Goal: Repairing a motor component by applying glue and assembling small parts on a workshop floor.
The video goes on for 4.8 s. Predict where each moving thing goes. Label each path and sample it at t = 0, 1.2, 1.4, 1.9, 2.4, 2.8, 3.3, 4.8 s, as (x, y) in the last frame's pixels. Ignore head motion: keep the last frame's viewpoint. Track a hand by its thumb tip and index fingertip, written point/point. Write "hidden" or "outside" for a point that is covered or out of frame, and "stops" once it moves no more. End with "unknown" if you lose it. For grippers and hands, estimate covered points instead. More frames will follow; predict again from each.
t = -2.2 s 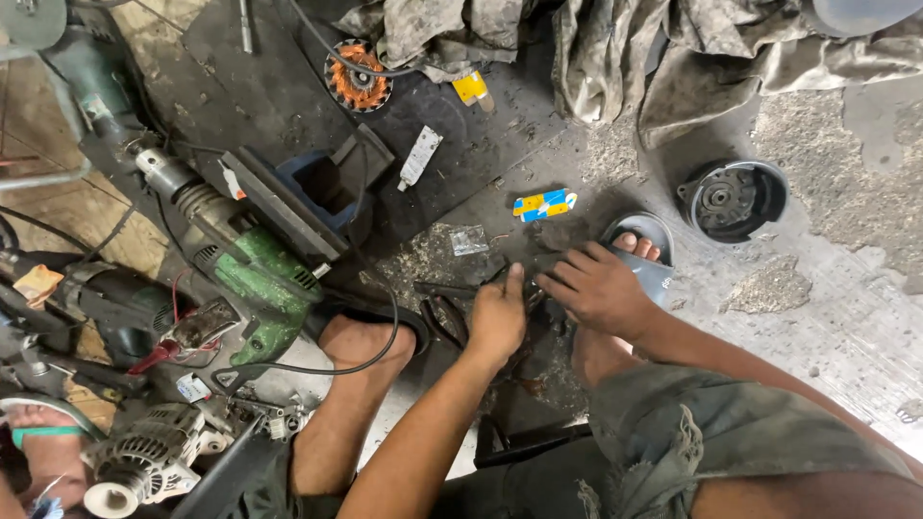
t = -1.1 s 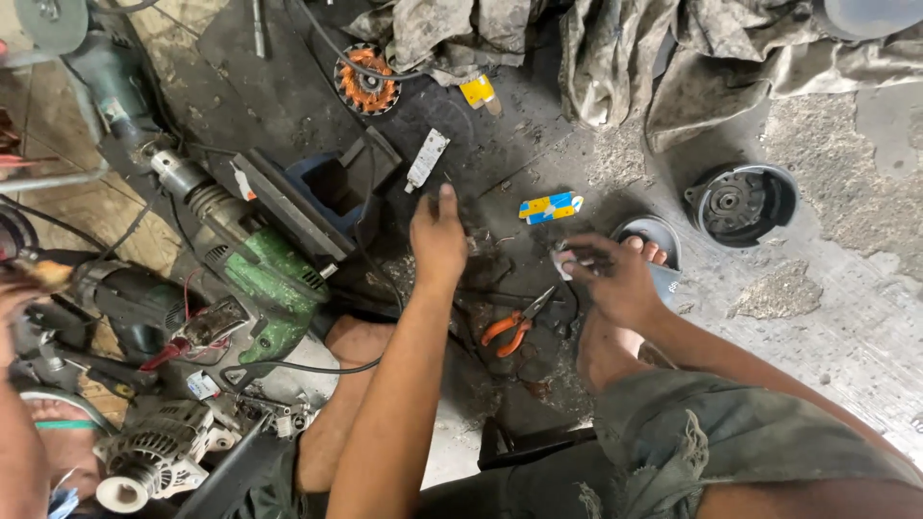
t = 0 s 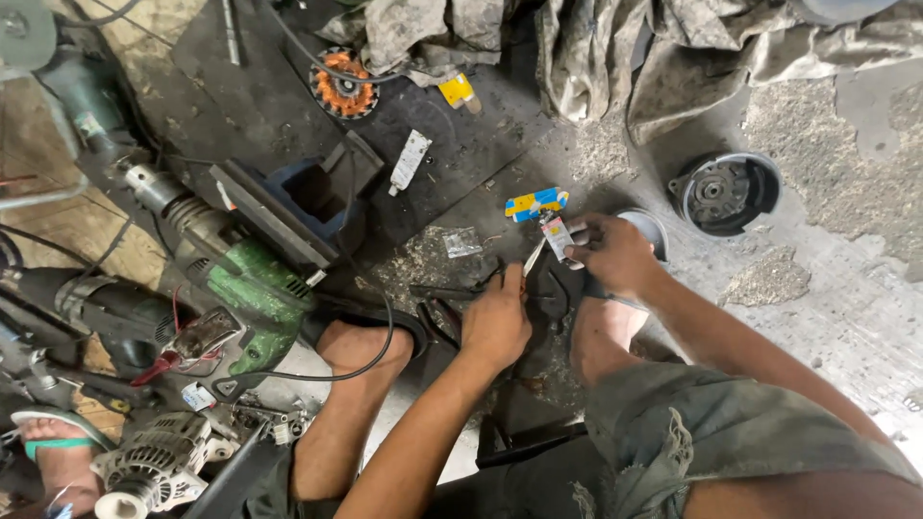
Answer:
orange-handled needle-nose pliers: (526, 270) (543, 274) (543, 272) (549, 268) (546, 267) (537, 259) (537, 257) (540, 247)
left hand: (519, 309)/(517, 274) (532, 301)/(534, 267) (526, 300)/(533, 267) (532, 296)/(534, 272) (541, 293)/(539, 278) (533, 287)/(533, 259) (537, 287)/(534, 273) (530, 277)/(530, 253)

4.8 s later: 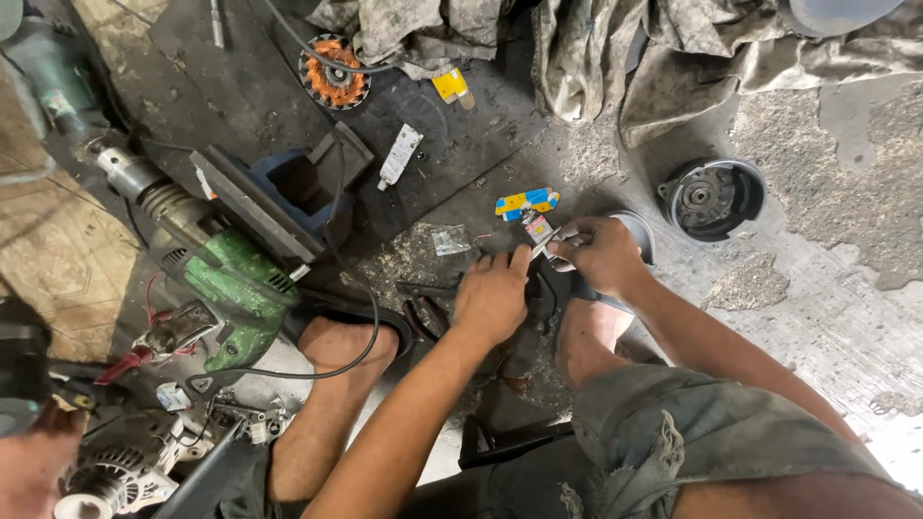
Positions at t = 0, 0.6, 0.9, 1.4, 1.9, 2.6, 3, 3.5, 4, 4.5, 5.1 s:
glue tube with pink and yellow label: (539, 229) (546, 227) (544, 228) (546, 227) (546, 228) (551, 226) (553, 226) (559, 225) stops
left hand: (520, 279)/(520, 255) (521, 279)/(529, 242) (527, 283)/(530, 256) (527, 282)/(526, 248) (530, 274)/(526, 247) (534, 269)/(527, 241) (537, 267)/(533, 255) stops
right hand: (552, 249)/(560, 241) (561, 242)/(566, 237) (561, 243)/(567, 237) (554, 241)/(565, 235) (559, 240)/(566, 232) (561, 236)/(567, 229) (562, 234)/(568, 227) stops

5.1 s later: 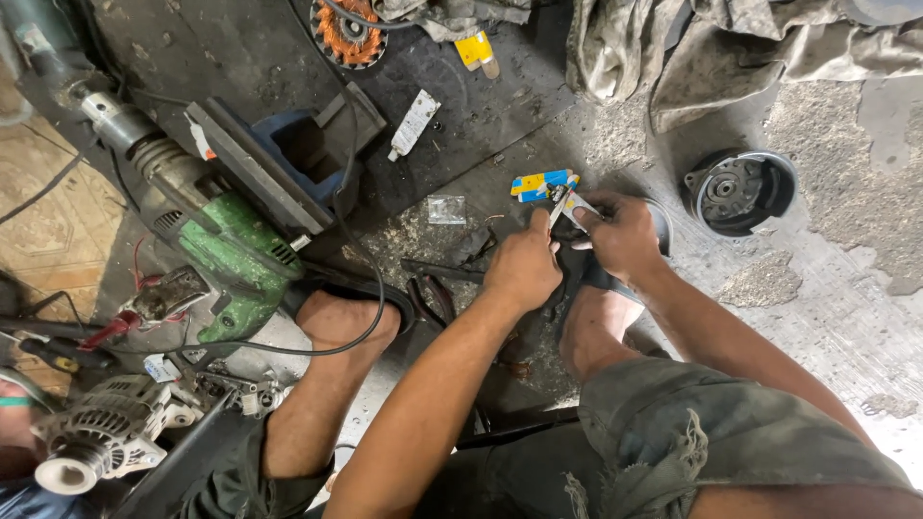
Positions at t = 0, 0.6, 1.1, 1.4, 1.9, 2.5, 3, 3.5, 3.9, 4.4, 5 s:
orange-handled needle-nose pliers: (554, 218) (554, 218) (551, 218) (553, 218) (550, 220) (546, 224) (546, 224) (544, 223) (542, 224) (540, 223) (531, 226)
left hand: (550, 244)/(544, 237) (551, 247)/(545, 239) (550, 242)/(543, 239) (550, 242)/(544, 239) (554, 244)/(541, 240) (552, 242)/(540, 239) (552, 246)/(540, 233) (552, 244)/(538, 223) (551, 245)/(537, 224) (551, 247)/(536, 230) (541, 252)/(526, 243)
right hand: (577, 213)/(577, 203) (580, 213)/(580, 201) (579, 212)/(579, 200) (580, 212)/(579, 200) (584, 212)/(583, 198) (583, 215)/(582, 199) (581, 214)/(578, 182) (584, 214)/(566, 181) (580, 215)/(565, 179) (582, 216)/(569, 182) (587, 216)/(573, 181)

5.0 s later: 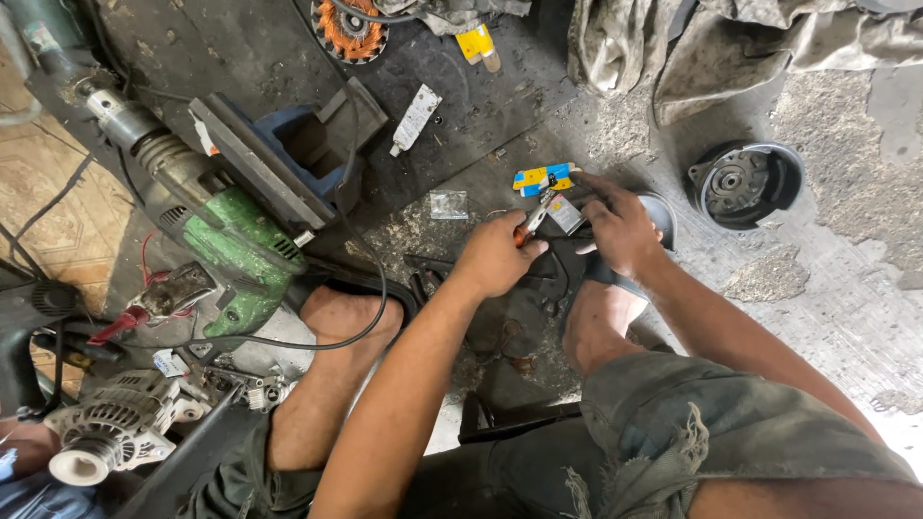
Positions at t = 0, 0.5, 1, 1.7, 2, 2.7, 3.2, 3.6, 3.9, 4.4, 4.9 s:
orange-handled needle-nose pliers: (531, 223) (516, 247) (519, 250) (502, 258) stops
glue tube with pink and yellow label: (562, 212) (547, 233) (608, 194) (581, 219) (575, 219) (565, 220) (555, 226) (559, 237) (563, 239) (564, 242) (561, 258)
left hand: (540, 248)/(525, 240) (507, 277)/(502, 238) (500, 268)/(507, 242) (496, 190)/(493, 164) (457, 208)/(443, 192) (500, 173)/(493, 165) (538, 212)/(526, 220) (546, 240)/(549, 223) (556, 233)/(532, 217) (554, 241)/(546, 233) (542, 263)/(537, 246)
right hand: (585, 212)/(572, 178) (569, 223)/(569, 206) (613, 202)/(612, 193) (585, 226)/(587, 219) (579, 226)/(582, 216) (579, 226)/(574, 212) (581, 226)/(572, 217) (580, 233)/(575, 233) (580, 234)/(578, 235) (586, 230)/(581, 235) (575, 239)/(585, 257)

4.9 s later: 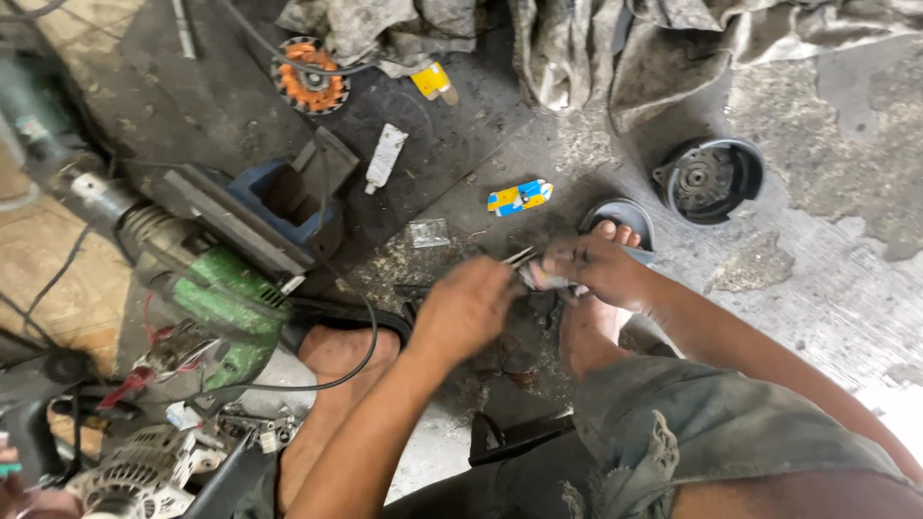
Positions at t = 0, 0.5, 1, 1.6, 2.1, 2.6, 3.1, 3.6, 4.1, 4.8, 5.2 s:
glue tube with pink and yellow label: (542, 274) (491, 243) (440, 213) stops
dirty grey rag: (567, 50) (572, 41) (578, 58) (567, 96) (646, 43) (638, 54) stops
small thin mixing stick: hidden hidden hidden hidden hidden hidden hidden hidden (483, 233) (493, 196) (501, 195)
left hand: (510, 285)/(503, 269) (423, 194)/(476, 186) (619, 141)/(624, 127) (533, 187)/(559, 148) (464, 273)/(453, 242) (442, 312)/(430, 310) (478, 374)/(467, 359) (509, 366)/(501, 353) (463, 247)/(463, 245) (501, 217)/(494, 219) (502, 217)/(494, 217)
right hand: (539, 258)/(555, 274) (567, 94)/(578, 62) (622, 24)/(619, 50) (629, 106)/(601, 47) (756, 12)/outside (546, 212)/(558, 192) (542, 207)/(546, 199) stops

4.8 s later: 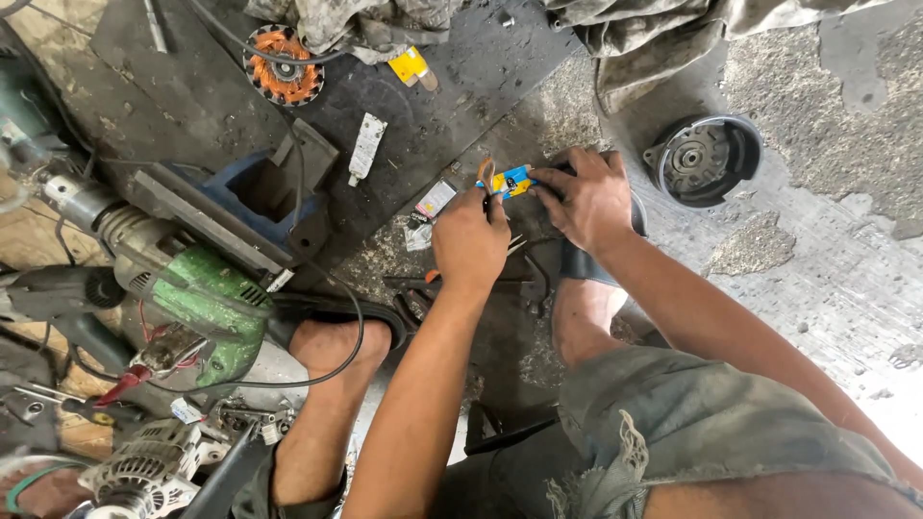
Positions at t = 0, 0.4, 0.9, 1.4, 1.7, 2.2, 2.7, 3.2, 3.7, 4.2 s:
small thin mixing stick: (486, 180) (495, 179) (486, 174) (489, 179) (486, 177) (481, 181) (497, 187) (467, 172) (489, 173) (469, 181)

